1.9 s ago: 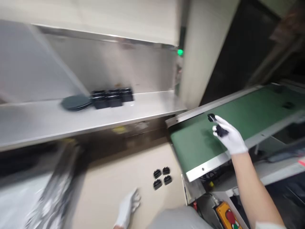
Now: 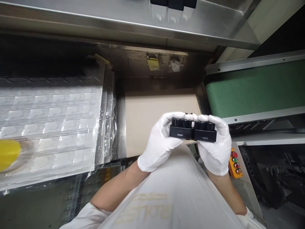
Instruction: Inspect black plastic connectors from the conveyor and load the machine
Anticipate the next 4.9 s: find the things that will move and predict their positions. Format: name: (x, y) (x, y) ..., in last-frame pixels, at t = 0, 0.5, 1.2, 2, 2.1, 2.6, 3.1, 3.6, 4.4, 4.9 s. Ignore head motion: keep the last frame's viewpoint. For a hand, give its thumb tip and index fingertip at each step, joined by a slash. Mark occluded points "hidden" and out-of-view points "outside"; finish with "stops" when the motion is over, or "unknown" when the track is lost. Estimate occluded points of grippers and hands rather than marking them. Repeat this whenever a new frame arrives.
black plastic connector: (181, 129) (184, 128) (179, 127) (180, 123) (180, 123) (184, 130) (182, 134) (182, 134) (181, 134) (179, 136)
black plastic connector: (205, 132) (206, 132) (201, 130) (192, 124) (192, 124) (197, 130) (207, 138) (206, 138) (205, 140) (202, 141)
left hand: (193, 137)/(183, 117) (194, 135)/(186, 115) (192, 129)/(185, 110) (185, 130)/(185, 106) (186, 130)/(184, 107) (191, 143)/(188, 108) (196, 141)/(184, 113) (196, 140)/(181, 115) (194, 142)/(180, 113) (193, 141)/(181, 112)
right hand: (194, 137)/(210, 119) (195, 136)/(211, 120) (191, 130)/(205, 114) (187, 129)/(196, 108) (187, 129)/(196, 107) (190, 135)/(203, 114) (193, 138)/(212, 118) (193, 138)/(209, 121) (192, 139)/(208, 121) (192, 138)/(207, 125)

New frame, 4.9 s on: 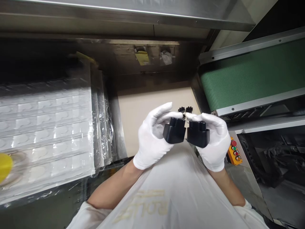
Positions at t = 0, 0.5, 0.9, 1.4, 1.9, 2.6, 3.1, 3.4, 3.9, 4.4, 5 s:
black plastic connector: (174, 131) (175, 133) (165, 119) (170, 132) (171, 134) (167, 133) (170, 135) (167, 134) (165, 122) (181, 102) (181, 103)
black plastic connector: (198, 134) (189, 134) (193, 119) (199, 129) (185, 156) (209, 205) (182, 147) (190, 146) (193, 132) (187, 101) (187, 103)
left hand: (190, 135)/(173, 106) (181, 127)/(170, 114) (163, 104)/(177, 114) (179, 136)/(181, 128) (173, 135)/(182, 127) (171, 130)/(179, 126) (174, 131)/(180, 129) (173, 130)/(179, 127) (167, 125)/(164, 124) (179, 106)/(179, 103) (181, 106)/(181, 105)
right hand: (188, 132)/(203, 117) (186, 133)/(190, 123) (200, 111)/(184, 112) (187, 138)/(184, 125) (182, 151)/(162, 141) (183, 186)/(170, 184) (184, 143)/(175, 143) (186, 144)/(183, 149) (192, 135)/(192, 132) (190, 104)/(189, 102) (189, 108)/(187, 105)

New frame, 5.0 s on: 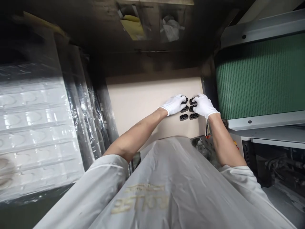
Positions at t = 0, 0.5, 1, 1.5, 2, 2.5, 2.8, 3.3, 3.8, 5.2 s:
black plastic connector: (185, 100) (186, 99) (186, 104) (185, 108) (185, 113) (185, 113) (184, 114) (184, 113) (182, 113) (181, 115)
black plastic connector: (193, 101) (193, 101) (191, 104) (191, 104) (191, 104) (191, 104) (191, 104) (191, 104) (191, 104) (193, 113)
black plastic connector: (194, 116) (194, 116) (194, 116) (194, 116) (194, 116) (194, 116) (194, 128) (198, 125) (195, 128) (195, 128)
black plastic connector: (184, 109) (186, 108) (185, 112) (185, 116) (185, 121) (185, 121) (185, 122) (185, 121) (183, 123) (183, 123)
black plastic connector: (193, 109) (193, 108) (192, 112) (193, 116) (193, 119) (193, 119) (193, 120) stops
left hand: (185, 105)/(186, 102) (186, 111)/(184, 106) (186, 115)/(184, 111) (186, 118)/(184, 114) (186, 123)/(184, 118) (186, 125)/(185, 119) (185, 125)/(184, 120) (187, 124)/(184, 120) (182, 120)/(186, 117) (161, 119)/(160, 123)
right hand: (194, 108)/(192, 103) (194, 111)/(193, 106) (193, 115)/(192, 112) (194, 118)/(191, 113) (194, 121)/(191, 117) (195, 121)/(194, 117) (192, 127)/(195, 125) (195, 124)/(197, 123) (194, 122)/(189, 120) (197, 115)/(190, 111)

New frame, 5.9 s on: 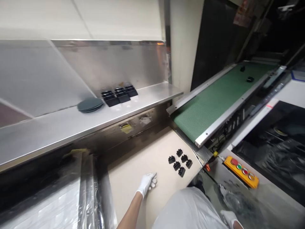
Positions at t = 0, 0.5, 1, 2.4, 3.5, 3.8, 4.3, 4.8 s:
black plastic connector: hidden hidden hidden (301, 136) (193, 165) (141, 214) (139, 211) (139, 212)
black plastic connector: hidden hidden hidden outside (230, 151) (163, 191) (154, 196) (154, 196)

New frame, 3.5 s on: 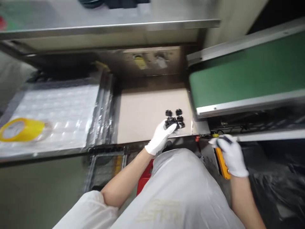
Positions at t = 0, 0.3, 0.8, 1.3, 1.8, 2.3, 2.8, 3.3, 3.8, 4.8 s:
black plastic connector: (170, 127) (170, 127) (170, 127) (172, 126) (164, 135) (280, 162) outside outside outside outside
black plastic connector: (182, 125) (182, 125) (182, 125) (180, 127) (205, 151) outside outside outside outside outside
black plastic connector: (172, 125) (128, 131) stops
black plastic connector: (224, 141) (148, 129) (142, 127) stops
left hand: (175, 125)/(173, 125) (133, 131)/(131, 130) (131, 132)/(131, 124) (173, 129)/(174, 125) (168, 131)/(169, 131) outside/(293, 167) outside outside outside outside
right hand: (197, 137)/(198, 138) (144, 132)/(148, 131) (153, 128)/(151, 124) (180, 129)/(178, 124) (205, 145)/(202, 147) outside outside outside outside outside

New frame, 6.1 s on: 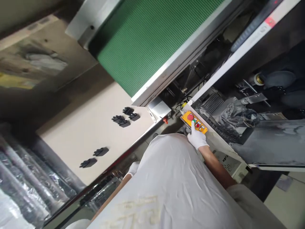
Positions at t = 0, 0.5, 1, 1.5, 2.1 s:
black plastic connector: (88, 163) (88, 163) (87, 162) (82, 167) (101, 180)

